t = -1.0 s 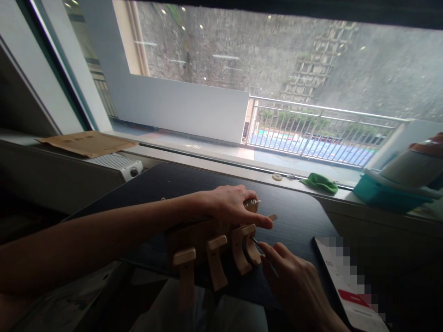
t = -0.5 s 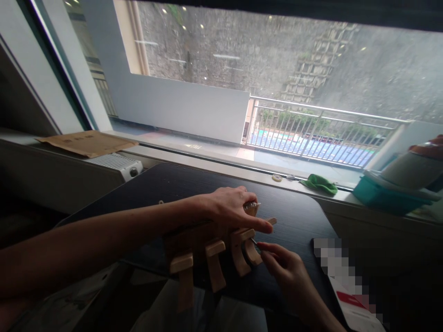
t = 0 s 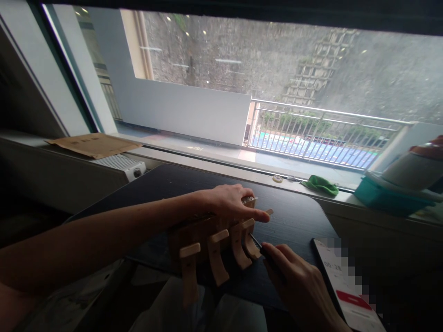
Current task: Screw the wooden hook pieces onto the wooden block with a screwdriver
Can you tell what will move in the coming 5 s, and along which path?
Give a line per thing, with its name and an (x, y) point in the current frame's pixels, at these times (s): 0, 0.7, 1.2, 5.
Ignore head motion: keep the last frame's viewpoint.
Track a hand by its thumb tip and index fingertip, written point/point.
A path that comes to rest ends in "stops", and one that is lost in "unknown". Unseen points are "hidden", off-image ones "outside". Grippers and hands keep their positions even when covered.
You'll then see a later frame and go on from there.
black-handled screwdriver: (264, 253) (270, 253) (263, 245) (268, 239)
right hand: (273, 262)/(263, 246) (270, 258)/(266, 246) (281, 259)/(263, 245) (275, 246)/(270, 240)

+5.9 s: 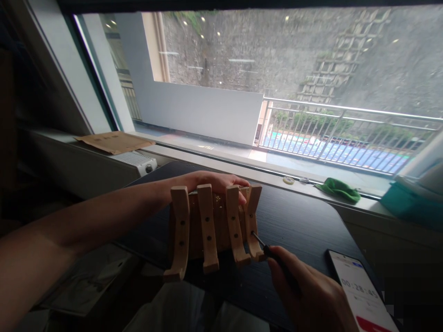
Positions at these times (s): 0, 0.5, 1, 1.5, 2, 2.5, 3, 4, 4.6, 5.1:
wooden block with curved hooks: hidden (213, 232) (214, 238) (214, 240) stops
black-handled screwdriver: (272, 255) (272, 254) (273, 268) (270, 269) (278, 270) (274, 269) (273, 269) (269, 260) (279, 267) (275, 267)
right hand: (281, 265)/(271, 252) (282, 268)/(274, 253) (281, 283)/(274, 264) (284, 288)/(271, 264) (280, 277)/(275, 262) (284, 280)/(274, 263) (285, 279)/(273, 264) (275, 266)/(268, 262) (281, 276)/(275, 261) (292, 288)/(276, 264)

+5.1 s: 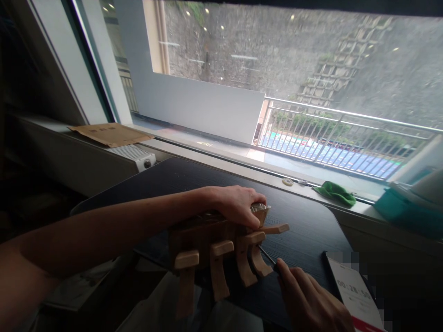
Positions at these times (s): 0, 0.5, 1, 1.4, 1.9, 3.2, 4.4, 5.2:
black-handled screwdriver: (277, 267) (279, 271) (269, 262) (277, 266) (272, 262) (275, 264) (278, 271) (276, 269)
right hand: (294, 288)/(278, 264) (281, 278)/(274, 265) (288, 286)/(271, 261) (274, 271)/(268, 261) (293, 283)/(273, 261) (271, 267)/(269, 257) (284, 286)/(277, 278) (287, 291)/(275, 265)

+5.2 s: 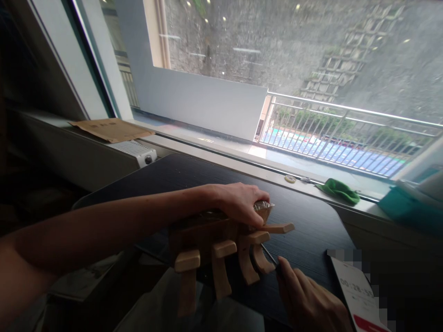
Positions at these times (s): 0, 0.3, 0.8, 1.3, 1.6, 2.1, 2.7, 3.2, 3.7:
wooden block with curved hooks: (218, 242) (217, 243) (217, 241) (217, 240) (218, 240) (219, 241) (219, 239) (219, 239) (216, 224)
black-handled screwdriver: (278, 267) (281, 270) (278, 267) (279, 271) (279, 270) (276, 264) (279, 267) (280, 266) (278, 247)
left hand: (261, 227)/(269, 210) (261, 228)/(269, 212) (261, 226)/(270, 210) (262, 227)/(270, 210) (261, 226)/(270, 209) (262, 226)/(268, 210) (262, 225)/(269, 207) (259, 224)/(269, 209) (249, 203)/(259, 194)
right hand: (290, 290)/(278, 263) (279, 276)/(272, 268) (289, 285)/(277, 264) (278, 273)/(277, 259) (290, 287)/(276, 266) (282, 283)/(272, 262) (289, 284)/(280, 263) (278, 266)/(271, 270) (277, 239)/(277, 249)

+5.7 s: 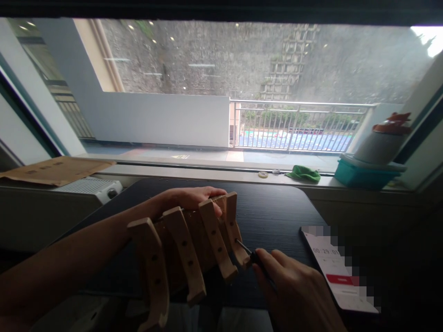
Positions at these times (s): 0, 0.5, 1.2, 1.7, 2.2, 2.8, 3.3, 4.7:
wooden block with curved hooks: hidden (194, 255) (193, 256) (189, 257) (197, 257) (198, 242) (197, 246) (197, 260)
black-handled screwdriver: (257, 259) (260, 260) (262, 261) (262, 260) (261, 261) (275, 260) (263, 256) (267, 270)
right hand: (261, 264)/(259, 270) (262, 261)/(260, 267) (273, 271)/(265, 268) (266, 264)/(270, 280) (273, 272)/(260, 257) (280, 271)/(275, 256) (269, 272)/(261, 253) (270, 274)/(264, 273)

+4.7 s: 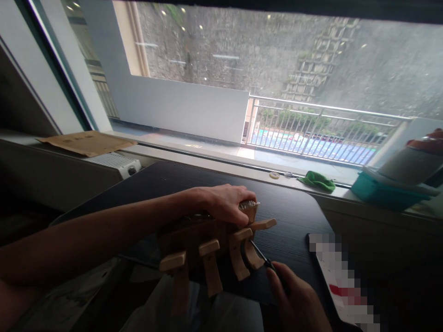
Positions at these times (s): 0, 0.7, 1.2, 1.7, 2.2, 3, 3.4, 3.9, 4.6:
black-handled screwdriver: (270, 266) (271, 259) (264, 257) (268, 255) (261, 249) (259, 247) (266, 253) (260, 246) (256, 244)
right hand: (273, 270)/(266, 268) (268, 261)/(264, 270) (271, 268)/(264, 254) (267, 256)/(264, 254) (270, 265)/(258, 246) (269, 262)/(257, 243) (262, 254)/(257, 245) (265, 256)/(256, 243) (275, 265)/(254, 244)

